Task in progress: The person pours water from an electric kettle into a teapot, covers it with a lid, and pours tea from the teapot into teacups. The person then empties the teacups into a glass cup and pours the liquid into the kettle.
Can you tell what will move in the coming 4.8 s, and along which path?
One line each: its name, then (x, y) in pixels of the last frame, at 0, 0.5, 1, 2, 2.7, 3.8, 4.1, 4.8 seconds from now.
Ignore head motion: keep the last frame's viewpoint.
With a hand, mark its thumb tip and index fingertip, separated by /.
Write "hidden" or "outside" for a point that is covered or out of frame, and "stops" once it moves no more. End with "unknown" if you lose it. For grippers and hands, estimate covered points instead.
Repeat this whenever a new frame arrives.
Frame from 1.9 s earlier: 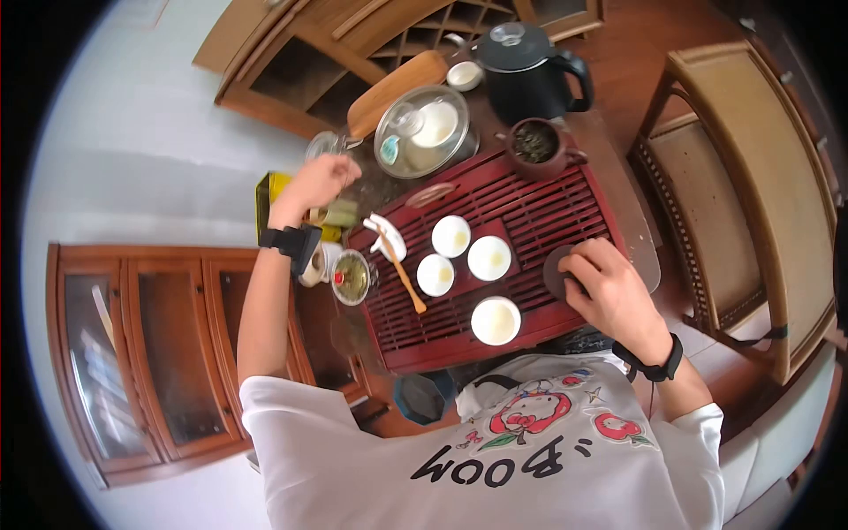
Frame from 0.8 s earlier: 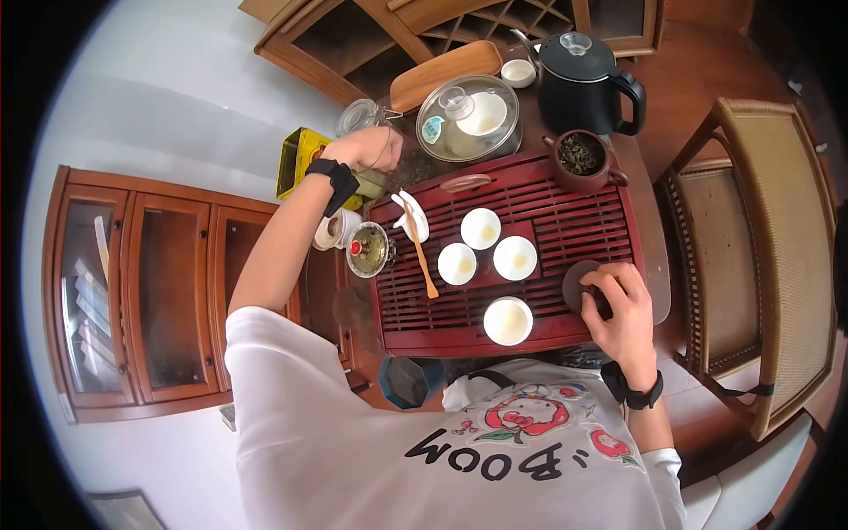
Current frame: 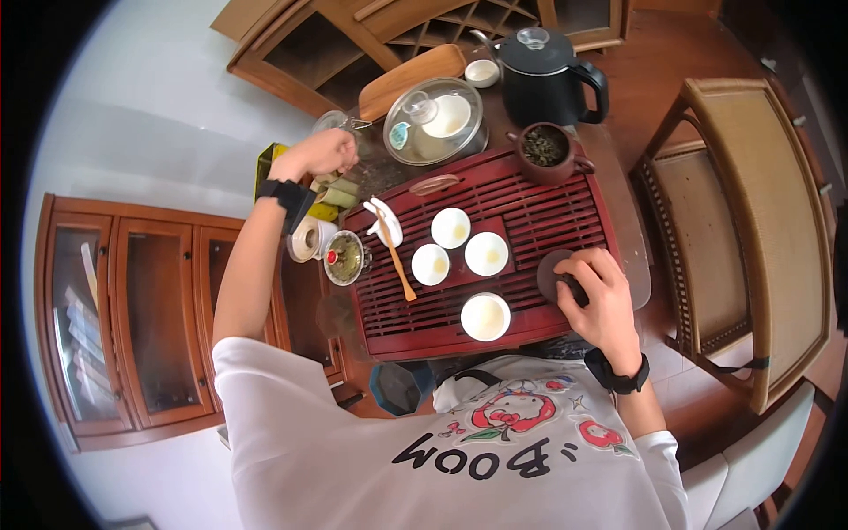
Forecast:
black electric kettle: (541, 79) (541, 79) (541, 79) (524, 81) (620, 103) (574, 178) (590, 178) (604, 173)
left hand: (344, 159)/(347, 162) (339, 140)/(337, 138) (544, 144)/(549, 132) (385, 365)/(379, 344) (554, 306)/(525, 202) (618, 306)/(568, 201) (621, 309)/(577, 200) (621, 308)/(578, 200)
right hand: (563, 284)/(562, 269) (564, 285)/(565, 270) (563, 284)/(564, 269) (577, 77)/(582, 84) (701, 64)/(705, 61) (632, 130)/(637, 94) (644, 132)/(652, 97) (652, 125)/(659, 91)

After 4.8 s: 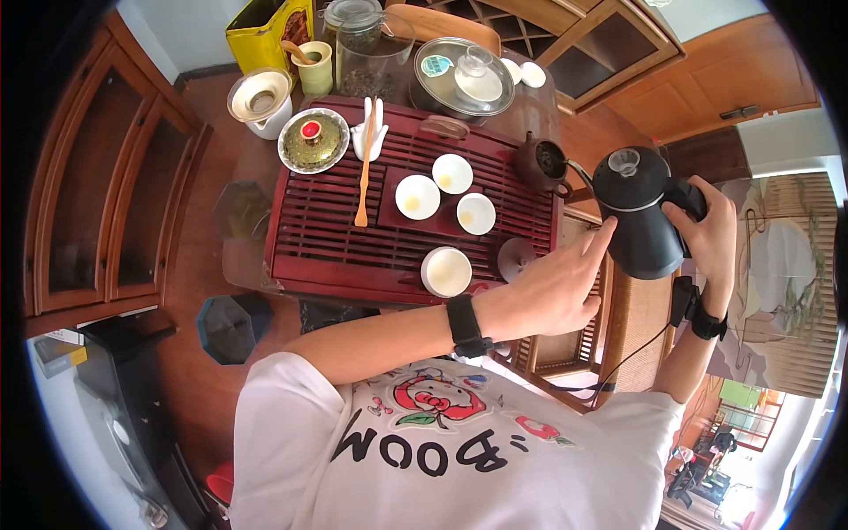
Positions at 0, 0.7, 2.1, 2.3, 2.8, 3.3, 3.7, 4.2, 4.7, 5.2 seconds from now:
black electric kettle: (639, 212) (646, 195) (559, 112) stops
brown clay teapot lid: (517, 258) (517, 258) (517, 258) (517, 258) (554, 215) (595, 88) (589, 117) (556, 153) (551, 159) (547, 160)
left hand: (594, 298)/(607, 216) (516, 273)/(523, 245) (390, 274)/(370, 291) (384, 281)/(367, 294) (388, 290)/(378, 300) (345, 294)/(336, 301) (355, 289)/(346, 297) (356, 294)/(348, 301) unknown
right hand: (669, 206)/(679, 193) (685, 201)/(688, 209) (585, 137)/(594, 134) (599, 194)/(606, 177) (567, 223)/(571, 214) (602, 83)/(602, 78) (595, 113)/(594, 106) (565, 152)/(564, 144) (562, 161)/(561, 149) (563, 187)/(555, 190)

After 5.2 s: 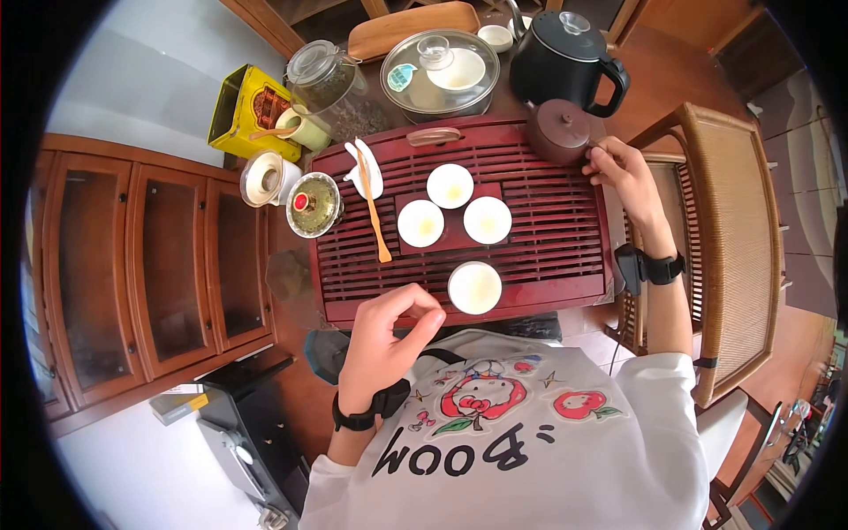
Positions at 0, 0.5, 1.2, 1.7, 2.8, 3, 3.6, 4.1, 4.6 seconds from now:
brown clay teapot: (559, 134) (604, 160) (533, 230) (506, 220) (479, 188) (465, 186) (473, 185) (429, 221) (428, 226)
brown clay teapot lid: (563, 123) (613, 151) (524, 231) (497, 229) (470, 193) (461, 200) (465, 189) (425, 243) (428, 252)
left hand: (437, 313)/(432, 315) (528, 307)/(530, 288) (525, 339)/(524, 260) (513, 338)/(510, 258) (504, 315)/(478, 226) (502, 313)/(472, 227) (497, 314)/(467, 226) (470, 338)/(443, 263) unknown
right hand: (591, 149)/(586, 154) (657, 174)/(636, 184) (584, 245)/(594, 253) (558, 247)/(578, 241) (535, 203)/(547, 204) (519, 207)/(528, 198) (527, 203)/(543, 205) (480, 250)/(492, 235) (481, 261)/(486, 249)

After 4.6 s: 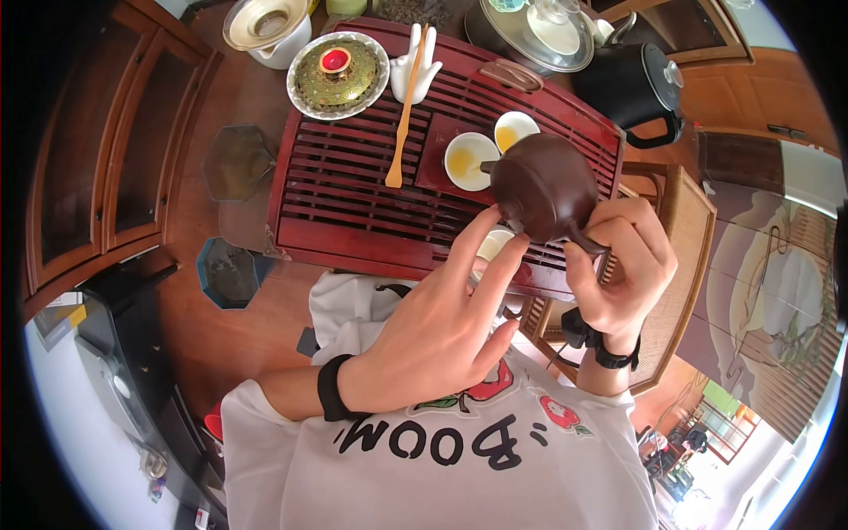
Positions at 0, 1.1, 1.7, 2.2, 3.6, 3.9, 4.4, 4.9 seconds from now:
brown clay teapot: (545, 185) (565, 284) (566, 292) (567, 292) (565, 294) (567, 310) (563, 314) (612, 246)
brown clay teapot lid: (514, 211) (547, 314) (546, 319) (546, 318) (539, 322) (539, 335) (538, 341) (617, 249)
right hand: (567, 245)/(586, 238) (576, 328)/(590, 324) (575, 333)/(589, 338) (574, 333)/(590, 339) (571, 334)/(585, 340) (573, 347)/(584, 353) (572, 345)/(582, 354) (642, 274)/(633, 288)

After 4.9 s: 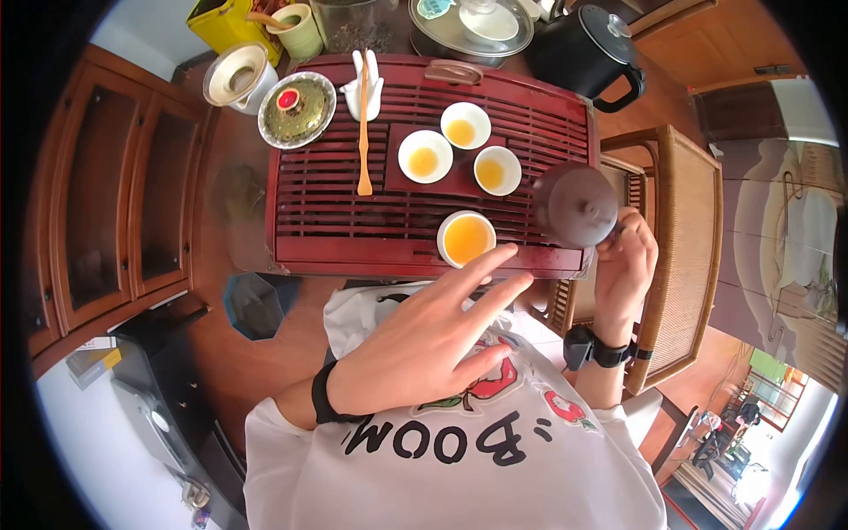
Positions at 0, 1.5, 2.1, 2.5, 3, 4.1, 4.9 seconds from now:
brown clay teapot: (575, 204) (562, 157) stops
brown clay teapot lid: (583, 207) (573, 153) stops
small white teacup: (497, 171) (497, 171) (497, 171) (502, 176) (576, 219) (578, 228) (578, 228)
small white teacup: (465, 126) (465, 126) (465, 126) (465, 126) (465, 126) (452, 105) (453, 99)
left hand: (500, 353)/(528, 278) (340, 216)/(338, 216) (346, 212)/(346, 211) (348, 214)/(350, 212) (352, 212)/(352, 212) (349, 213)/(349, 212) (433, 183)/(429, 129)
right hand: (625, 230)/(619, 248) (592, 203)/(602, 184) (525, 214)/(535, 172) (506, 199)/(521, 158) (567, 237)/(590, 203) (469, 122)/(434, 88) (597, 243)/(601, 200)

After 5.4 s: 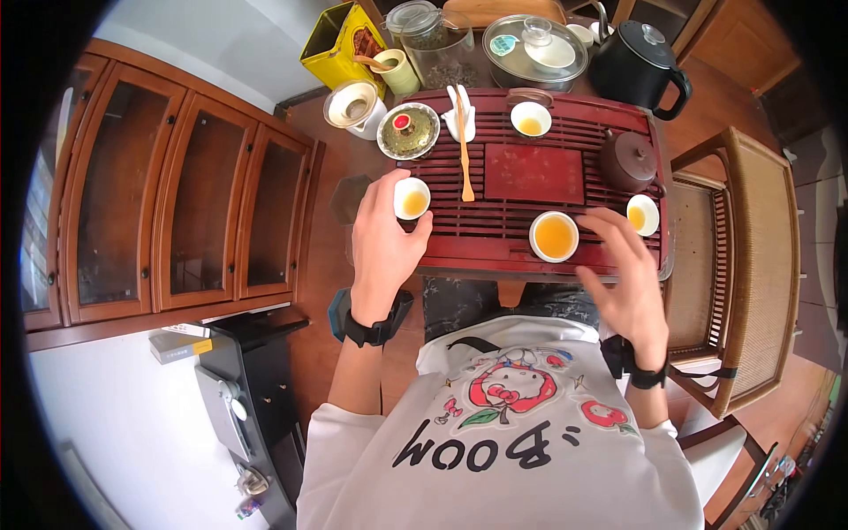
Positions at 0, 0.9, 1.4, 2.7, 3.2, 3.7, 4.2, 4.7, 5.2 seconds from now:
small white teacup: (643, 215) (643, 215) (643, 215) (643, 215) (639, 212) (605, 219) (461, 229) (446, 241) (558, 175)
larger white teacup: (554, 237) (526, 247) stops
smoky faceted glass cup: (350, 200) (350, 200) (350, 200) (350, 200) (350, 200) (355, 207) (385, 246) (446, 248) (437, 246)
left hand: (424, 212)/(408, 174) (437, 255)/(418, 214) (446, 268)/(458, 265) (459, 241)/(467, 243) (363, 230)/(316, 199) (376, 215)/(327, 191) (414, 265)/(349, 226) (474, 276)/(422, 216) (460, 271)/(405, 217)
right hand: (589, 271)/(587, 222) (527, 274)/(525, 224) (640, 262)/(635, 251) (663, 235)/(661, 224) (626, 235)/(646, 195) (601, 243)/(617, 195) (510, 251)/(475, 183) (497, 256)/(455, 201) (566, 195)/(561, 150)

